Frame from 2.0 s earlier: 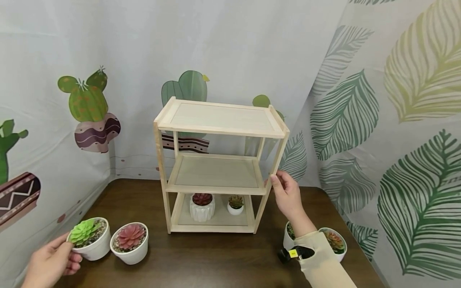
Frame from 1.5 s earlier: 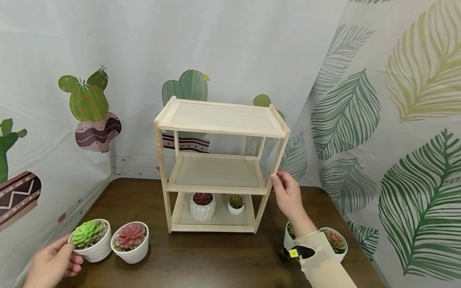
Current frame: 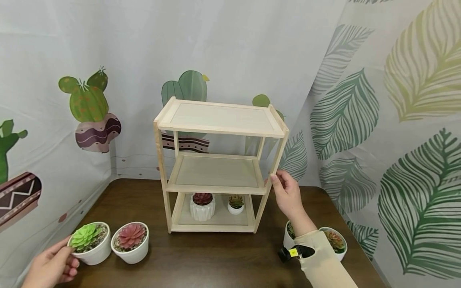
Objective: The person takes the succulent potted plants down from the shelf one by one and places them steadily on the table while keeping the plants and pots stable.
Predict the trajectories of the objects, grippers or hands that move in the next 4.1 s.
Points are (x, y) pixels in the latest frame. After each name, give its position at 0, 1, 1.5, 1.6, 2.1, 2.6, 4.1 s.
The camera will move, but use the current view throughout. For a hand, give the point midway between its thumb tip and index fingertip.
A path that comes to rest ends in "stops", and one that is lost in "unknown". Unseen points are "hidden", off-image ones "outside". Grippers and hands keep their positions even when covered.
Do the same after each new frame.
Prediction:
left hand: (67, 239) (55, 240) (65, 235) (71, 233) (106, 222) (135, 203) (157, 160)
right hand: (265, 175) (265, 175) (265, 176) (264, 177) (265, 177) (267, 180) (236, 205)

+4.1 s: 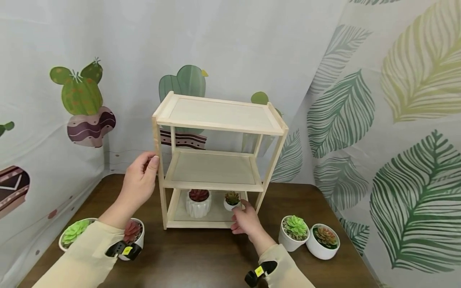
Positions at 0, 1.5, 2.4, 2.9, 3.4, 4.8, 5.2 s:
orange-green succulent in small white pot: (231, 201) (231, 200) (228, 201) (227, 201) (226, 200) (226, 210) (238, 219)
right hand: (233, 203) (232, 201) (228, 202) (227, 202) (226, 200) (225, 209) (235, 216)

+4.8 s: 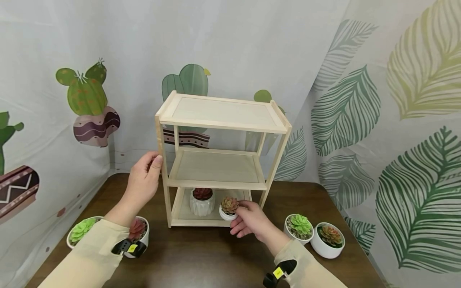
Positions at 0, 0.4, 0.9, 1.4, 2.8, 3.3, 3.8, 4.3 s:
orange-green succulent in small white pot: (229, 209) (241, 218) (262, 225) (278, 226) (322, 236) (333, 246) (328, 251) (323, 259)
right hand: (228, 208) (239, 215) (261, 222) (278, 223) (319, 236) (333, 246) (326, 252) (325, 260)

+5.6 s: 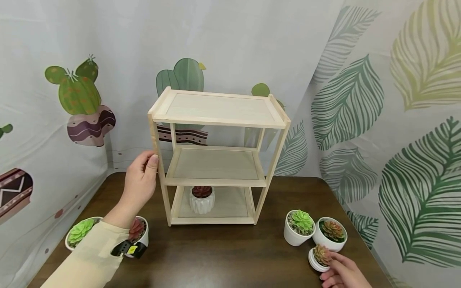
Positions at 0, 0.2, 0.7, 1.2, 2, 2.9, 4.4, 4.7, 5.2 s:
right hand: (322, 258) (321, 258) (319, 258) (319, 257) (322, 256) (332, 247) (278, 171) (278, 158) (270, 157)

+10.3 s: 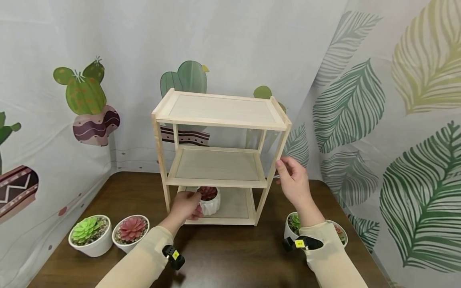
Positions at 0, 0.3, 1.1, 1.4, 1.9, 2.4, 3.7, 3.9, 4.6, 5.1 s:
red succulent in ribbed white pot: (208, 201) (209, 201) (209, 203) (207, 205) (204, 208) (196, 210) (170, 225) (170, 231) (173, 239) (175, 241)
left hand: (196, 195) (196, 195) (195, 197) (193, 199) (190, 203) (181, 204) (153, 221) (153, 225) (158, 233) (160, 237)

